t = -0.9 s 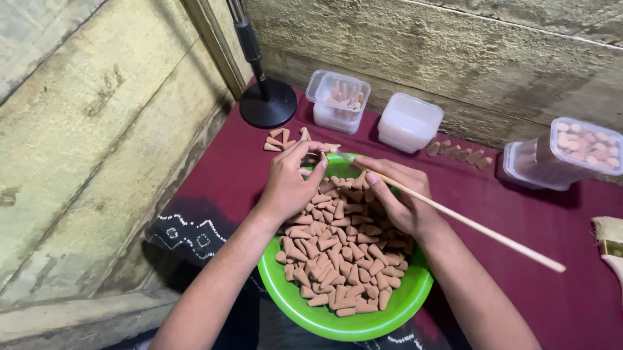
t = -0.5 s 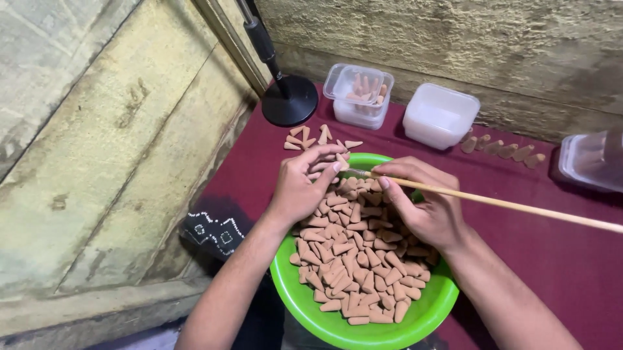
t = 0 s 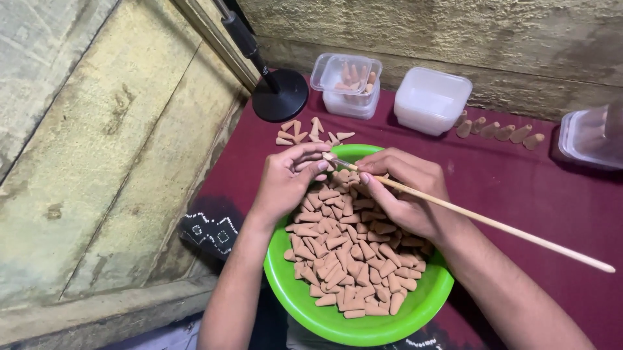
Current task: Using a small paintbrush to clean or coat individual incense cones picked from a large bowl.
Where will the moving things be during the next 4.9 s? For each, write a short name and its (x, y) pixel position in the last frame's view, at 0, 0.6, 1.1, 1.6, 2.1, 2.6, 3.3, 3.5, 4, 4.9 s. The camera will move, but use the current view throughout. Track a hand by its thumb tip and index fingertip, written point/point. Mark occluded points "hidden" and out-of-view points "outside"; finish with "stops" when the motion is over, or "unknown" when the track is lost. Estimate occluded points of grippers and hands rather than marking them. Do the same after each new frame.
long wooden-handled paintbrush: (458, 209) (471, 186) (482, 166) (486, 165) (483, 145) (460, 143) (489, 195) (483, 148) (482, 159) (482, 189)
small tan incense cone: (328, 157) (329, 164) (331, 173) (331, 172) (335, 174) (333, 173) (333, 175) (333, 173) (338, 178) (329, 168)
left hand: (328, 162)/(330, 144) (326, 162)/(326, 139) (341, 177)/(333, 163) (341, 175)/(332, 162) (336, 180)/(332, 143) (333, 176)/(327, 140) (332, 175)/(331, 145) (333, 176)/(335, 151) (336, 182)/(330, 169) (333, 171)/(331, 156)
right hand: (360, 171)/(360, 174) (373, 174)/(373, 186) (385, 168)/(382, 192) (381, 176)/(379, 193) (387, 166)/(378, 186) (373, 178)/(371, 196) (389, 173)/(373, 177) (401, 165)/(387, 186) (396, 171)/(383, 185) (390, 173)/(375, 175)

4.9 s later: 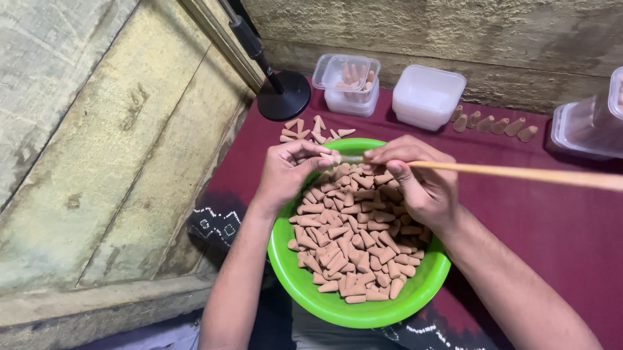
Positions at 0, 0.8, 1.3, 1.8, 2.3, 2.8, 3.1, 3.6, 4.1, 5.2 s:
long wooden-handled paintbrush: (472, 168) (473, 167) (469, 174) (468, 160) (468, 140) (477, 155) (478, 160) (474, 157) (472, 155) (457, 187)
small tan incense cone: hidden hidden hidden hidden hidden hidden hidden hidden (362, 198) (334, 157)
left hand: (335, 160)/(333, 146) (329, 162)/(324, 129) (335, 164)/(333, 151) (339, 170)/(332, 159) (339, 167)/(332, 155) (327, 148)/(329, 138) (361, 195)/(359, 188) (357, 206)/(356, 196) (358, 204)/(355, 191) (328, 145)/(335, 141)
right hand: (386, 157)/(373, 159) (383, 150)/(368, 156) (395, 158)/(379, 158) (391, 166)/(382, 172) (383, 158)/(376, 167) (409, 143)/(396, 148) (421, 139)/(410, 138) (414, 138)/(407, 138) (413, 140)/(404, 142) (362, 163)/(366, 159)

